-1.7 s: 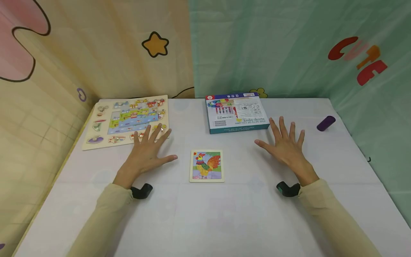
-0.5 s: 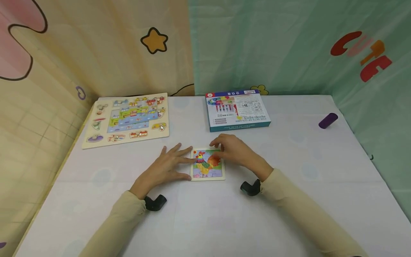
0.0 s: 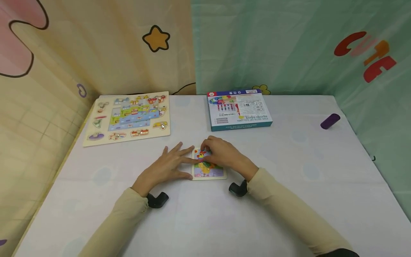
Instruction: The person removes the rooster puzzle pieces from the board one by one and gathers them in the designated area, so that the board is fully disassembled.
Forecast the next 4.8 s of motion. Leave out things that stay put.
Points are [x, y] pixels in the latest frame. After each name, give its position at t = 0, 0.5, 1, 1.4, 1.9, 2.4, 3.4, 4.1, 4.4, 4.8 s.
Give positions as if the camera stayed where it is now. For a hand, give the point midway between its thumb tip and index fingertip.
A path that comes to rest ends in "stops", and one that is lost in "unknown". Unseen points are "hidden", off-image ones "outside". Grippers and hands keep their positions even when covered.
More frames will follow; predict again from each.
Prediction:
jigsaw piece with sun and rooster face: [200, 153] [200, 153] [200, 153] [200, 153] [200, 153] [200, 153] [199, 153] [199, 153] [199, 153] [208, 152]
right hand: [200, 156] [200, 156] [200, 155] [199, 156] [200, 155] [200, 154] [201, 152] [199, 152] [200, 152] [209, 150]

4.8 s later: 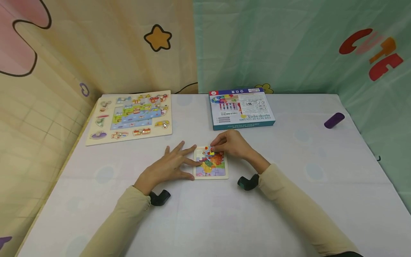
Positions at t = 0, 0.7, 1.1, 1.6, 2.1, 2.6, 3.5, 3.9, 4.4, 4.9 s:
jigsaw piece with sun and rooster face: [210, 151] [235, 151] [240, 152] [239, 151] [239, 151] [240, 151] hidden hidden hidden hidden
right hand: [210, 149] [237, 149] [241, 149] [240, 150] [241, 149] [241, 148] [225, 148] [205, 154] stops

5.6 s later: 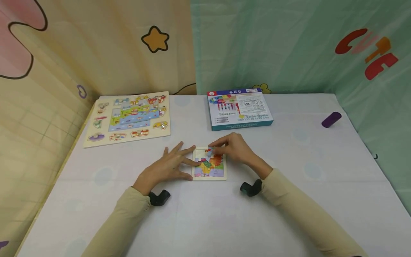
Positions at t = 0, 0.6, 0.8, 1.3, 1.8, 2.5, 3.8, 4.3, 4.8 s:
jigsaw piece with blue sky and red comb: [211, 152] [239, 150] [246, 149] [249, 151] [249, 151] stops
right hand: [210, 150] [239, 148] [247, 147] [250, 148] [251, 149] [251, 149] [217, 149] stops

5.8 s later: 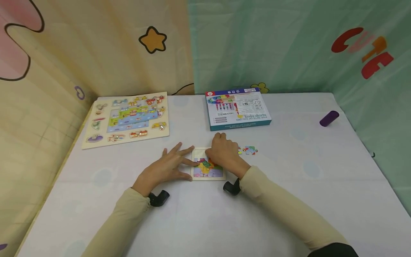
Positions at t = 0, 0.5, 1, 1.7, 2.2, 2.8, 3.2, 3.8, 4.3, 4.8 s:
jigsaw piece with green corner and orange tail: hidden hidden hidden [217, 154] [218, 155] [237, 153] [253, 152] [264, 151] stops
right hand: [213, 148] [213, 147] [214, 150] [214, 154] [216, 153] [236, 150] [253, 147] [263, 146] [264, 147] [256, 143]

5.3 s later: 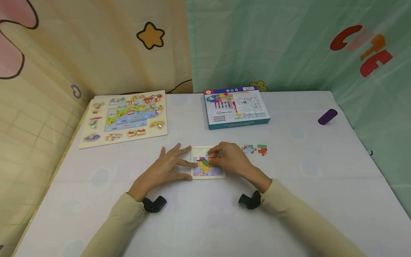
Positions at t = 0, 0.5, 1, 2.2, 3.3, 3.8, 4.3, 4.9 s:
jigsaw edge piece with rooster breast: [199, 162] [199, 162] [199, 162] [207, 160] [238, 161] stops
right hand: [208, 158] [200, 163] [199, 163] [212, 157] [241, 158] stops

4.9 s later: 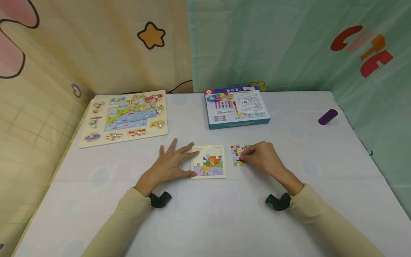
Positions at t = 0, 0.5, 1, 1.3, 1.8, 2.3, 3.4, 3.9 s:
jigsaw piece with green and orange rooster body: [209, 161] [209, 161] [209, 161] [209, 161] [209, 161] [209, 161] [233, 163] [251, 164]
right hand: [241, 158] [221, 158] [209, 161] [209, 161] [210, 162] [210, 160] [235, 160] [253, 160]

